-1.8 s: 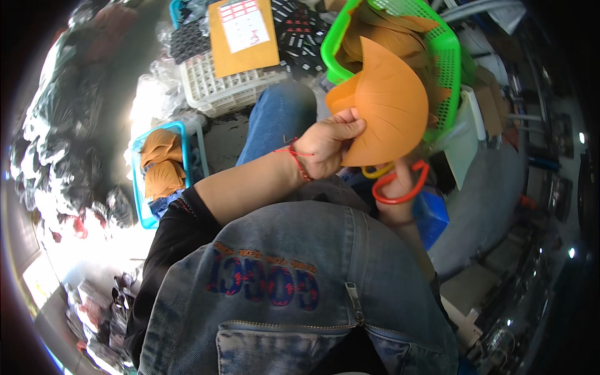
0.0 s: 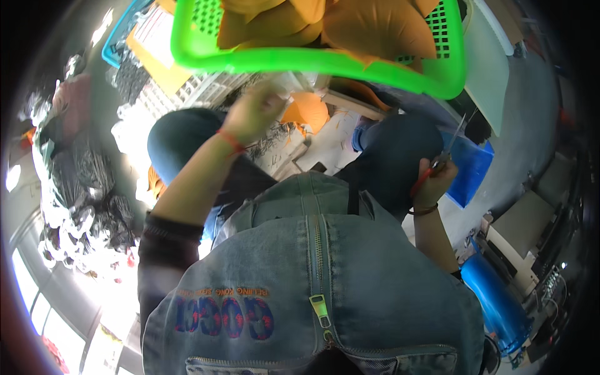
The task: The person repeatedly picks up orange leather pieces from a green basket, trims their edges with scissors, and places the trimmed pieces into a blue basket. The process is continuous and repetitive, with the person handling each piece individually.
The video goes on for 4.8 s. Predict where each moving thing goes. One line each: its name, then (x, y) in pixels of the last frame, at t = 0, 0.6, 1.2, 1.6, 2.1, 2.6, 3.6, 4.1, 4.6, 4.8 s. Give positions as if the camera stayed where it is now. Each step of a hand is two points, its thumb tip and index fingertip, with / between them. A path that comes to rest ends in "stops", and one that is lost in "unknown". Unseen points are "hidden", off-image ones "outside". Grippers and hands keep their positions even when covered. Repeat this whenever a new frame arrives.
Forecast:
scissors with red and yellow handles: (441, 161) (430, 197) (430, 166) (445, 174) (378, 205) (455, 162) (386, 205) (431, 190) (470, 185) (477, 159)
orange leather piece: (306, 112) (303, 126) (302, 133) (299, 137) (313, 201) (261, 132) (218, 131) stops
orange leather piece: hidden hidden hidden hidden hidden (388, 167) (219, 97) (286, 119) (388, 135) (419, 144)
left hand: (251, 109)/(251, 100) (309, 105)/(305, 99) (301, 120)/(298, 115) (230, 153)/(233, 139) (299, 204)/(303, 195) (210, 156)/(210, 138) (175, 147)/(205, 68) (244, 149)/(285, 95) (381, 166)/(386, 128) (409, 180)/(416, 139)
right hand: (425, 160)/(442, 156) (419, 192)/(438, 190) (421, 166)/(440, 164) (425, 162)/(438, 157) (338, 239)/(334, 199) (411, 165)/(417, 136) (395, 273)/(350, 181) (425, 252)/(400, 168) (448, 196)/(449, 174) (433, 177)/(446, 149)

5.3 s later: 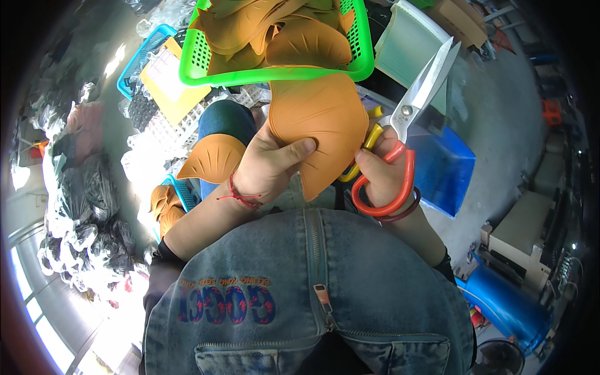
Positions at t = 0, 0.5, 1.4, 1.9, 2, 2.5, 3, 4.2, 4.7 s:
scissors with red and yellow handles: (403, 116) (412, 157) (409, 178) (353, 155) (329, 157) (281, 133) (338, 119) (419, 137) (441, 164)
orange leather piece: (214, 157) (214, 157) (214, 157) (231, 155) (232, 153) (267, 137) (181, 224) hidden hidden
orange leather piece: (321, 124) (312, 154) hidden hidden hidden hidden hidden hidden hidden
orange leather piece: (307, 45) (307, 45) (307, 45) (307, 45) (307, 45) hidden hidden (343, 31) (353, 34)
left hand: (314, 139)/(315, 104) (314, 149)/(317, 144) (329, 134)/(334, 126) (216, 174)/(207, 168) (206, 167)/(200, 157) (218, 166)/(212, 139) (175, 230)/(164, 245) (319, 42)/(330, 33) (252, 15)/outside
right hand: (359, 151)/(355, 121) (388, 162)/(399, 156) (386, 182)/(398, 170) (348, 185)/(341, 152) (329, 184)/(321, 157) (271, 161)/(269, 140) (319, 145)/(322, 133) (429, 163)/(388, 139) (446, 190)/(421, 154)

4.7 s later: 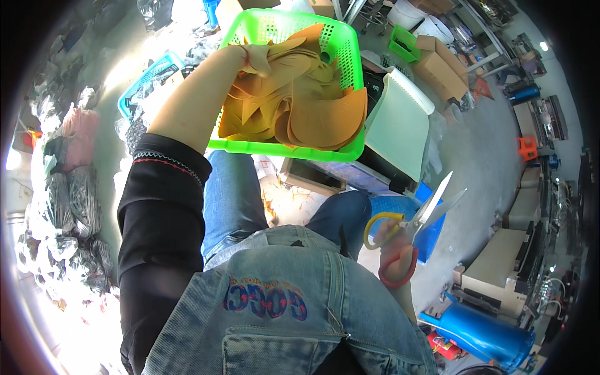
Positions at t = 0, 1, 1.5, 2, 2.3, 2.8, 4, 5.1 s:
scissors with red and yellow handles: (411, 228) (393, 219) (351, 173) (358, 155) (367, 113) (345, 216) (415, 208) (416, 198)
orange leather piece: hidden (300, 131) (297, 156) (307, 135) (289, 138) (289, 129) (365, 204) (349, 171)
left hand: (261, 72)/(267, 55) (286, 128)/(274, 99) (272, 167)/(258, 159) (293, 165)/(295, 166) (263, 172)/(283, 164) (310, 185)/(310, 147) (303, 189)/(306, 182) (313, 173)/(310, 157)
right hand: (414, 249)/(394, 219) (389, 238)/(364, 216) (325, 191)/(321, 175) (338, 153)/(353, 140) (359, 120)/(375, 113) (355, 266)/(326, 210) (384, 212)/(386, 191) (378, 204)/(381, 171)

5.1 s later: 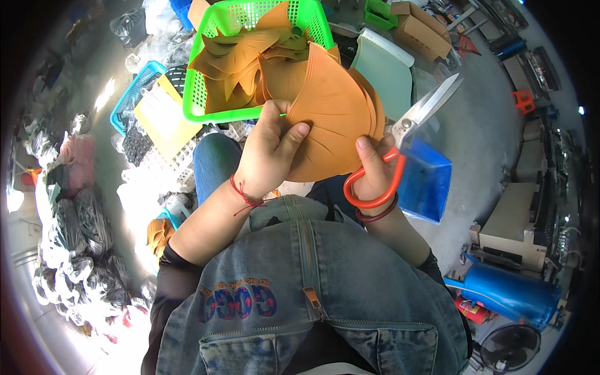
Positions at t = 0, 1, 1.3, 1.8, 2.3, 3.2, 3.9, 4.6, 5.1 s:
scissors with red and yellow handles: (402, 129) (311, 129) (326, 118) (372, 116) (390, 168) (405, 116) (386, 121) (387, 124) (343, 126)
orange leather piece: (330, 117) (258, 147) (162, 254) stops
orange leather piece: hidden hidden hidden (292, 81) (310, 75) (328, 107) (299, 124) (324, 117) (268, 136)
left hand: (295, 126)/(290, 111) (240, 176)/(213, 143) (158, 259)/(159, 262) (145, 210)/(132, 216) (308, 88)/(310, 61) (306, 102)/(293, 84) (290, 123)/(284, 110) (196, 117)/(221, 93) (266, 146)/(254, 121)
right hand: (364, 141)/(362, 111) (289, 156)/(288, 140) (306, 144)/(300, 129) (347, 140)/(342, 126) (376, 193)/(368, 170) (355, 130)/(367, 98) (338, 134)/(354, 104) (342, 140)/(354, 113) (305, 161)/(309, 124)

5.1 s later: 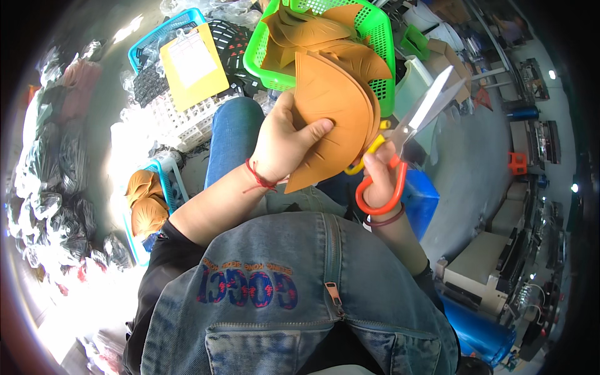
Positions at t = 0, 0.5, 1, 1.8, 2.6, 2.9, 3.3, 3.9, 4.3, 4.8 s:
scissors with red and yellow handles: (402, 134) (315, 98) (273, 139) (415, 151) (450, 139) (477, 77) (502, 82) (466, 70) (419, 125) (368, 127)
orange leather piece: (333, 117) (266, 122) (144, 215) (149, 211) stops
orange leather piece: hidden hidden hidden (355, 67) (392, 41) (422, 60) (442, 57) (421, 77) (349, 84) (349, 84)
orange leather piece: hidden hidden hidden hidden hidden (355, 81) (350, 52) (338, 86) (294, 95) (294, 99)
left hand: (332, 125)/(321, 97) (250, 141)/(245, 118) (141, 213)/(142, 223) (184, 91)/(177, 79) (367, 8)/(370, 14) (367, 12)/(373, 16) (334, 43)/(348, 37) (301, 108)/(339, 77) (290, 104)/(289, 89) (319, 131)/(318, 109)
right hand: (360, 152)/(371, 121) (278, 114)/(289, 105) (259, 160)/(264, 145) (407, 169)/(394, 149) (443, 149)/(426, 126) (437, 78)/(440, 47) (456, 84)/(462, 51) (434, 86)/(435, 59) (405, 126)/(399, 125) (340, 142)/(348, 130)

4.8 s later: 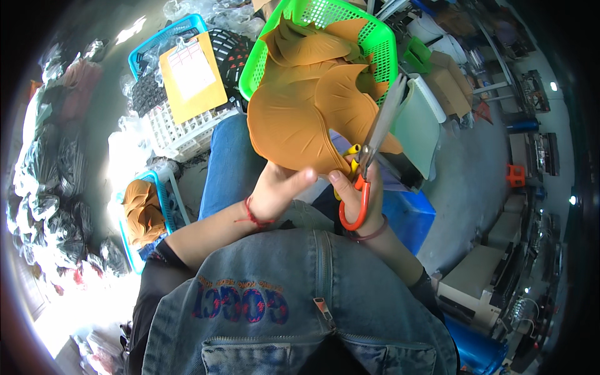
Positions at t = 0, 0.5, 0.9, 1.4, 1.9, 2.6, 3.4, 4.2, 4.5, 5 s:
scissors with red and yellow handles: (366, 157) (363, 227) (353, 215) (352, 210) (356, 215) (349, 202) (351, 189) (327, 171) (319, 160) (322, 147)
orange leather piece: (291, 127) (288, 132) (287, 133) (288, 135) (287, 134) (296, 144) (297, 150) (277, 145) (274, 140) (276, 122)
left hand: (314, 165)/(315, 138) (311, 158)/(312, 150) (311, 163)/(312, 154) (312, 164)/(314, 153) (316, 167)/(316, 159) (324, 179)/(323, 175) (310, 179)/(314, 171) (280, 168)/(284, 161) (278, 164)/(281, 157) (273, 152)/(278, 144)
right hand: (337, 172)/(345, 159) (374, 255)/(359, 235) (356, 244)/(345, 219) (364, 239)/(346, 224) (369, 240)/(348, 226) (370, 222)/(343, 219) (368, 212)/(331, 198) (354, 190)/(317, 188) (358, 176)/(315, 179) (331, 157)/(323, 181)

